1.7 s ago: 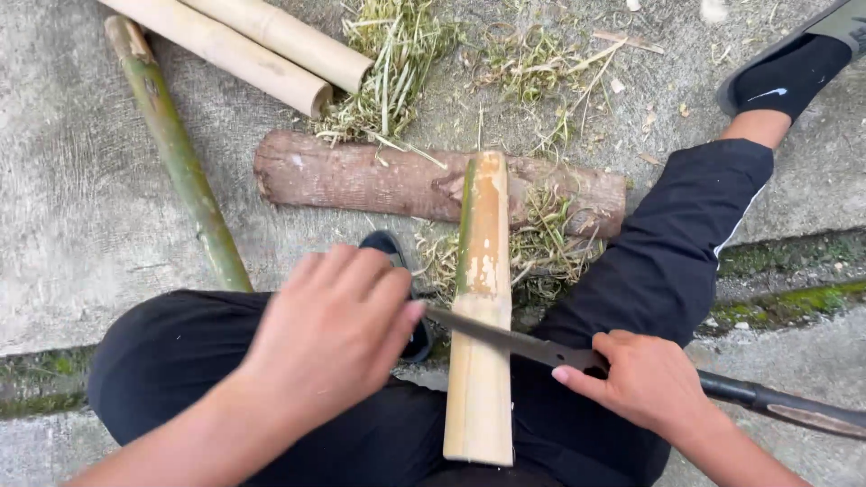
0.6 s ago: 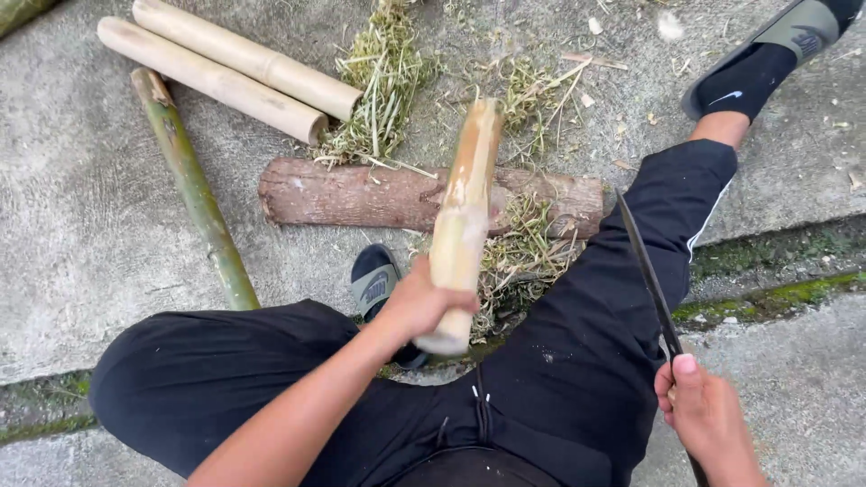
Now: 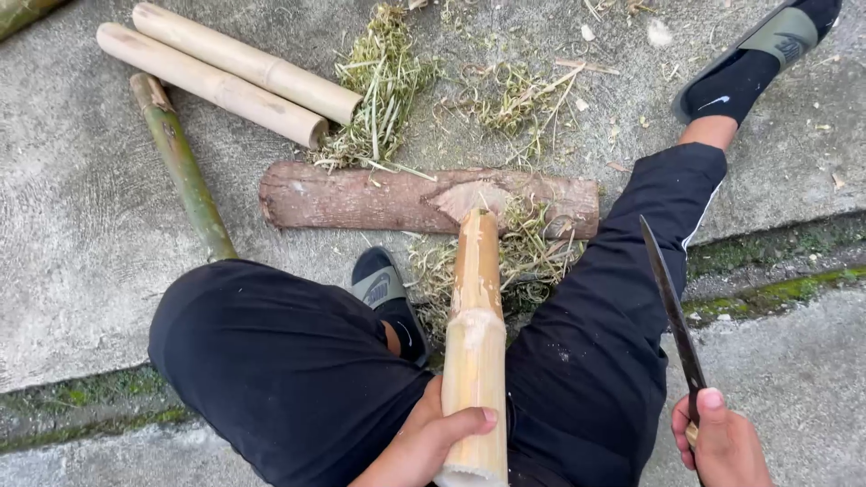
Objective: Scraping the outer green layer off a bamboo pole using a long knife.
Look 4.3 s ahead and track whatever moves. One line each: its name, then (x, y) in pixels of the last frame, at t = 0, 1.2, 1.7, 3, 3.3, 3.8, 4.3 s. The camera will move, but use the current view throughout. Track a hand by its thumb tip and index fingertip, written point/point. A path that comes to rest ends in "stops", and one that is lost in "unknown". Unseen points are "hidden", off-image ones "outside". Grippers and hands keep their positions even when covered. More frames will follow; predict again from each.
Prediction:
partly scraped bamboo section: (476, 345) (450, 339) (439, 323) (500, 383) (481, 380) (475, 358) (479, 366)
long knife with black handle: (690, 372) (566, 207) (475, 176) (596, 119) (601, 238) (604, 336) (627, 374)
left hand: (488, 413)/(472, 376) (461, 413)/(453, 373) (443, 408)/(441, 364) (526, 459)/(476, 398) (500, 448)/(445, 393) (501, 430)/(448, 346) (504, 445)/(444, 358)
right hand: (714, 386)/(681, 425) (536, 197)/(542, 216) (457, 178)/(472, 189) (550, 87)/(535, 124) (562, 229)/(607, 266) (551, 320)/(580, 334) (567, 338)/(592, 360)

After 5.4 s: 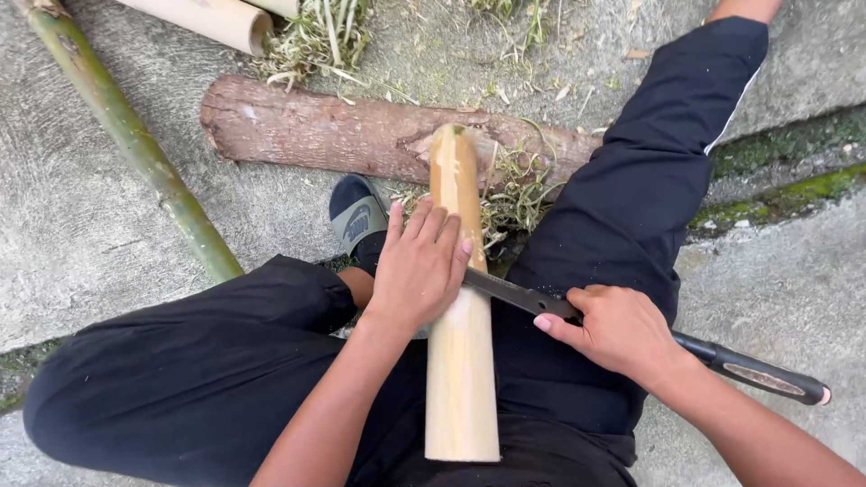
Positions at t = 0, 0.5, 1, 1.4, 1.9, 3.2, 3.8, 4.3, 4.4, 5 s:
partly scraped bamboo section: (459, 295) (459, 295) (465, 310) (464, 303) (475, 279) (491, 294) (489, 299) (488, 297) (489, 294) (492, 286)
long knife with black handle: (609, 322) (626, 311) (642, 301) (567, 244) (526, 265) (539, 287) (539, 292) (534, 283) (537, 275) (537, 260)
brown wooden log: (399, 141) (399, 141) (399, 141) (406, 150) (400, 146) (404, 121) (399, 121) (397, 123) stops
left hand: (465, 242)/(451, 214) (464, 237)/(451, 195) (478, 315)/(416, 275) (412, 168)/(413, 119) (443, 207)/(442, 122) (452, 166)/(445, 84) (454, 171)/(445, 85) (445, 165)/(442, 82) (443, 163)/(440, 81) (442, 150)/(438, 84)
right hand: (539, 322)/(588, 322) (545, 318)/(595, 308) (573, 275)/(609, 286) (526, 197)/(531, 225) (466, 253)/(486, 245) (483, 274)/(502, 274) (488, 279)/(504, 287) (481, 270)/(505, 274) (483, 265)/(505, 269) (495, 250)/(507, 261)

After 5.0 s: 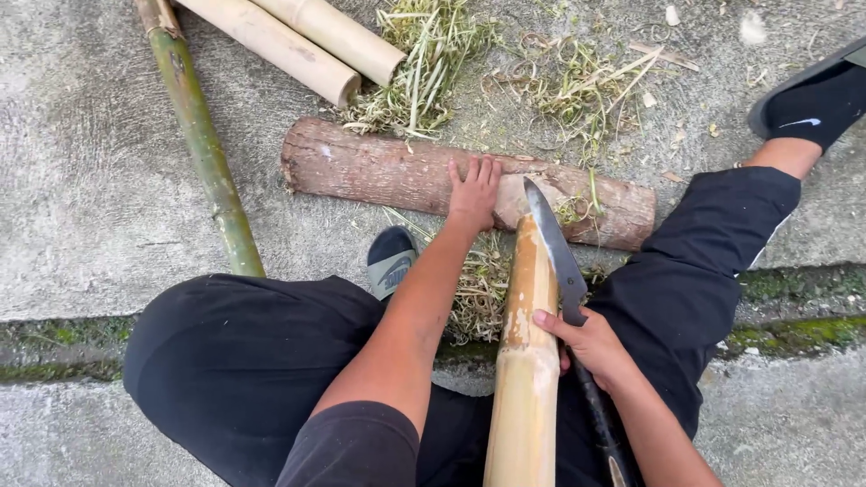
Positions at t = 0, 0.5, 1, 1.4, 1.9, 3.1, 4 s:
partly scraped bamboo section: (528, 352) (529, 350) (529, 342) (536, 354) (521, 352) (548, 321) (725, 340)
long knife with black handle: (578, 333) (675, 321) (679, 338) (689, 354) (674, 363) (677, 336) hidden
brown wooden log: (467, 185) (481, 182) (481, 182) (481, 182) (481, 182) (481, 182) (469, 168)
left hand: (487, 217)/(495, 161) (509, 203)/(501, 179) (566, 290)/(540, 282) (570, 286)/(529, 291) (553, 287)/(520, 284) (574, 251)/(559, 252) (359, 170)/(341, 113)
right hand: (539, 317)/(546, 329) (677, 311)/(645, 353) (690, 326)/(656, 376) (690, 342)/(673, 391) (672, 355)/(665, 405) (640, 358)/(618, 354) (812, 406)/(805, 368)

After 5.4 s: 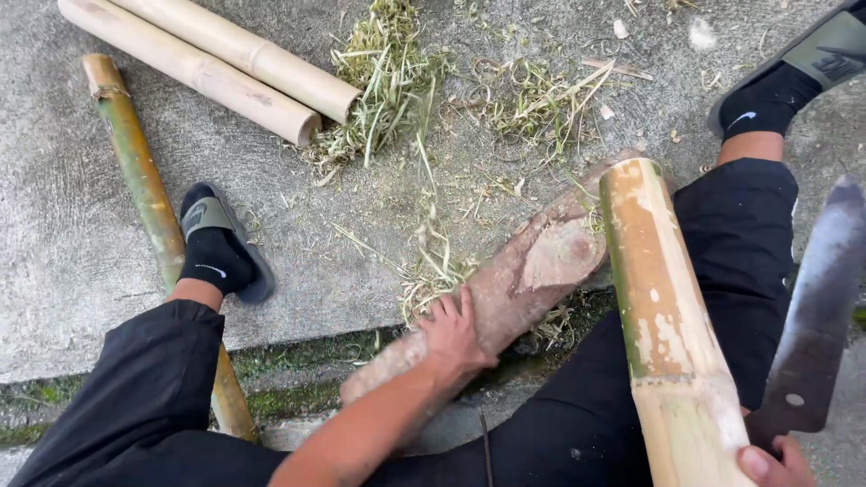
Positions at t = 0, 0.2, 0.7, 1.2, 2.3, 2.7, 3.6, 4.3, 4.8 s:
partly scraped bamboo section: (671, 352) (667, 356) (700, 387) (674, 369) (626, 374) (628, 369) (604, 369) (522, 428) (482, 471)
long knife with black handle: (809, 352) (801, 363) (863, 451) (823, 387) (726, 375) (724, 369) (697, 373) (572, 423) outside
brown wooden log: (490, 300) (520, 310) (518, 302) (461, 271) (471, 283) (487, 266) (474, 315) (460, 291) (460, 291)
left hand: (495, 362)/(462, 282) (513, 358)/(471, 291) (642, 268)/(628, 191) (504, 200)/(439, 155) (467, 316)/(442, 330) (482, 303)/(443, 311) (508, 172)/(489, 136) (486, 240)/(462, 230) (493, 346)/(489, 342)
right hand: (789, 437)/(777, 406) (740, 464)/(733, 429) outside/(808, 464) (824, 476)/(797, 433) (694, 463)/(671, 421) (690, 459)/(671, 420) (667, 464)/(649, 422) (528, 438)/(526, 437) outside/(508, 479)

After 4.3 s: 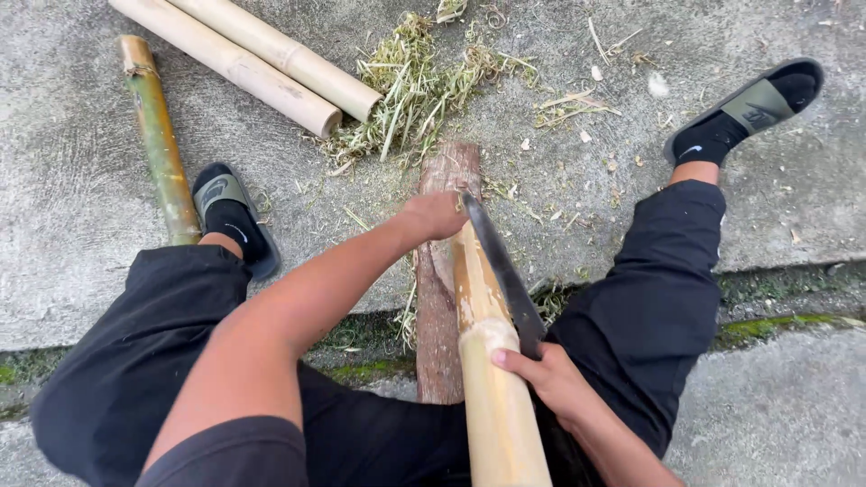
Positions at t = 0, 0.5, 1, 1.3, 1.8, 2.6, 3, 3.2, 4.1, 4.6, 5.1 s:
partly scraped bamboo section: (492, 354) (466, 426) (460, 364) (468, 333) stops
long knife with black handle: (534, 345) (514, 401) (589, 322) (578, 336) (591, 319) (578, 284) (572, 263) (565, 254) (554, 224) stops
left hand: (467, 211)/(447, 205) (470, 291)/(466, 295) (468, 275)/(431, 305) (364, 235)/(357, 241) (447, 288)/(437, 271) (447, 261)/(442, 242) (437, 241)/(434, 224) (437, 230)/(433, 212) (433, 205)/(429, 189) stops
right hand: (497, 354)/(496, 363) (485, 385)/(479, 391) (576, 309)/(589, 353) (534, 329)/(573, 340) (523, 352)/(565, 333) (512, 315)/(558, 303) (503, 291)/(549, 283) (499, 277)/(544, 272) (495, 246)/(534, 244) (492, 239)/(533, 238) (492, 237)/(532, 237)

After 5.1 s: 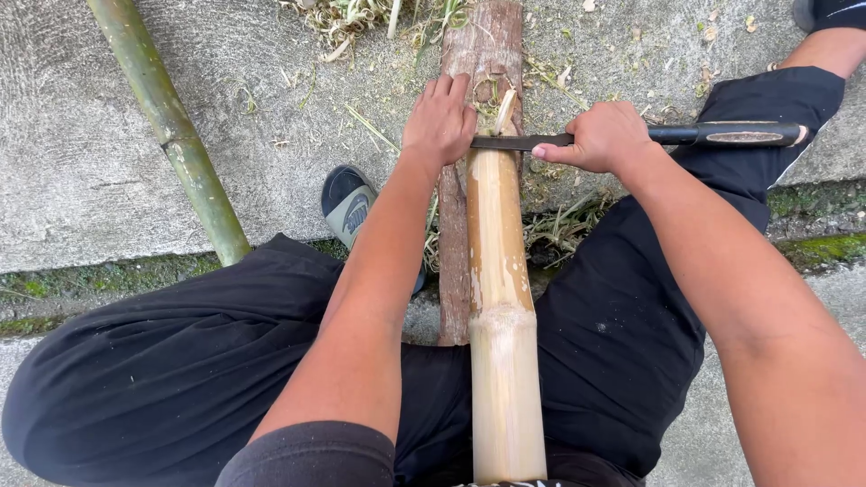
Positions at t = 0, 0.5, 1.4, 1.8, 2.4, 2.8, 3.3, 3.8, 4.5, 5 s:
long knife with black handle: (617, 138) (619, 136) (619, 134) (620, 134) (611, 137) (619, 123) (619, 281) (619, 308) (634, 283) (607, 237)
left hand: (467, 108)/(462, 82) (467, 108)/(463, 76) (470, 107)/(465, 73) (470, 105)/(464, 71) (469, 111)/(463, 81) (468, 102)/(460, 77) (485, 235)/(470, 199) (471, 272)/(455, 235) (469, 258)/(455, 230) (466, 205)/(450, 179)
right hand: (536, 159)/(585, 155) (535, 157)/(585, 154) (538, 154)/(584, 149) (538, 152)/(587, 148) (536, 157)/(578, 153) (534, 164)/(577, 157) (547, 288)/(597, 275) (541, 328)/(590, 305) (542, 313)/(592, 288) (531, 258)/(581, 246)

